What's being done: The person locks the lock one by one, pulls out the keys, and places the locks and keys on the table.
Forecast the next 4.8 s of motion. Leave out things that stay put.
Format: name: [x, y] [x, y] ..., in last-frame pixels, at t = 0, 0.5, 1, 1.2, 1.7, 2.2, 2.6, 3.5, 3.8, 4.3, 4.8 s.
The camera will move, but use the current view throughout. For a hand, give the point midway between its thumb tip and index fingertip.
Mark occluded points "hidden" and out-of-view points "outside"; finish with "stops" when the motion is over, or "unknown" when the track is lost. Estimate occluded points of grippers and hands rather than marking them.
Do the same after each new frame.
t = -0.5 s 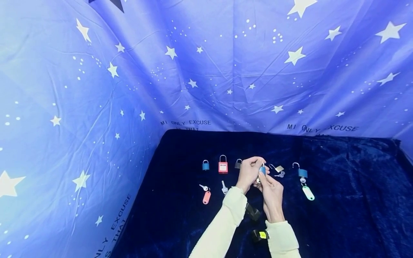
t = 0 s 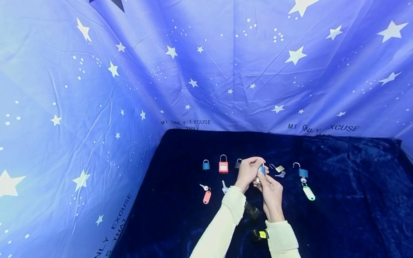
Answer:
large blue padlock: [262, 170] [262, 169] [264, 166] [263, 164] [259, 161] [260, 162] [259, 161] [258, 162] [259, 163] [258, 160] [256, 158]
silver key with round head: [258, 180] [258, 179] [261, 177] [260, 174] [257, 171] [258, 172] [257, 171] [256, 171] [258, 172] [257, 173] [259, 175]
left hand: [271, 161] [270, 160] [270, 167] [269, 165] [266, 160] [267, 161] [266, 161] [265, 161] [266, 161] [265, 160] [263, 156]

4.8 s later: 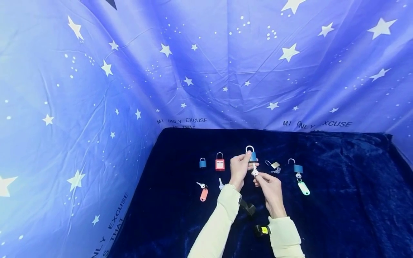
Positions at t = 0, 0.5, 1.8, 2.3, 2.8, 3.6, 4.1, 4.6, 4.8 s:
silver key with round head: [255, 172] [254, 174] [252, 180] [253, 181] [254, 185] hidden hidden [256, 188] hidden
left hand: [258, 154] [257, 155] [257, 166] [258, 164] [257, 162] [264, 161] [269, 161] [269, 159] [272, 160]
right hand: [260, 176] [261, 177] [259, 183] [260, 185] [261, 185] [264, 185] [275, 178] [287, 172] [287, 170]

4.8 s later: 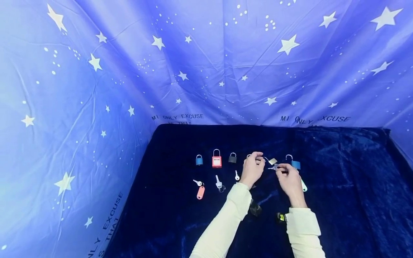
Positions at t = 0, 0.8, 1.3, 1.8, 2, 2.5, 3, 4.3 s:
left hand: [270, 157] [271, 161] [274, 163] [273, 163] [273, 163] [274, 164] [275, 162] [271, 158]
right hand: [285, 167] [282, 166] [282, 166] [280, 168] [280, 167] [280, 166] [280, 164] [277, 165]

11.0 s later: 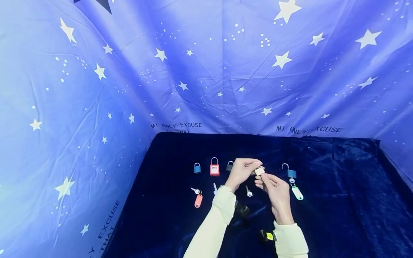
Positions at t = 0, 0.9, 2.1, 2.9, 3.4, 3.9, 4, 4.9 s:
small brass padlock: [259, 171] [259, 169] [264, 168] [266, 169] [266, 170] [268, 170] [265, 167] [263, 165]
small silver keys on ring: hidden [260, 176] [264, 175] [266, 175] [267, 175] [268, 176] [267, 175] [269, 180]
right hand: [267, 174] [265, 176] [269, 176] [271, 177] [272, 177] [274, 177] [273, 178] [275, 182]

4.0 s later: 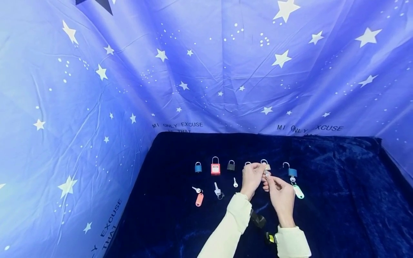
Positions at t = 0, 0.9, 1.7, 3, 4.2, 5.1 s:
small silver keys on ring: [267, 173] [269, 179] [269, 185] [269, 189] [270, 193] [270, 193]
left hand: [273, 166] [272, 164] [272, 170] [273, 170] [268, 163] [286, 168]
right hand: [274, 177] [275, 181] [275, 186] [275, 193] [280, 192] [304, 181]

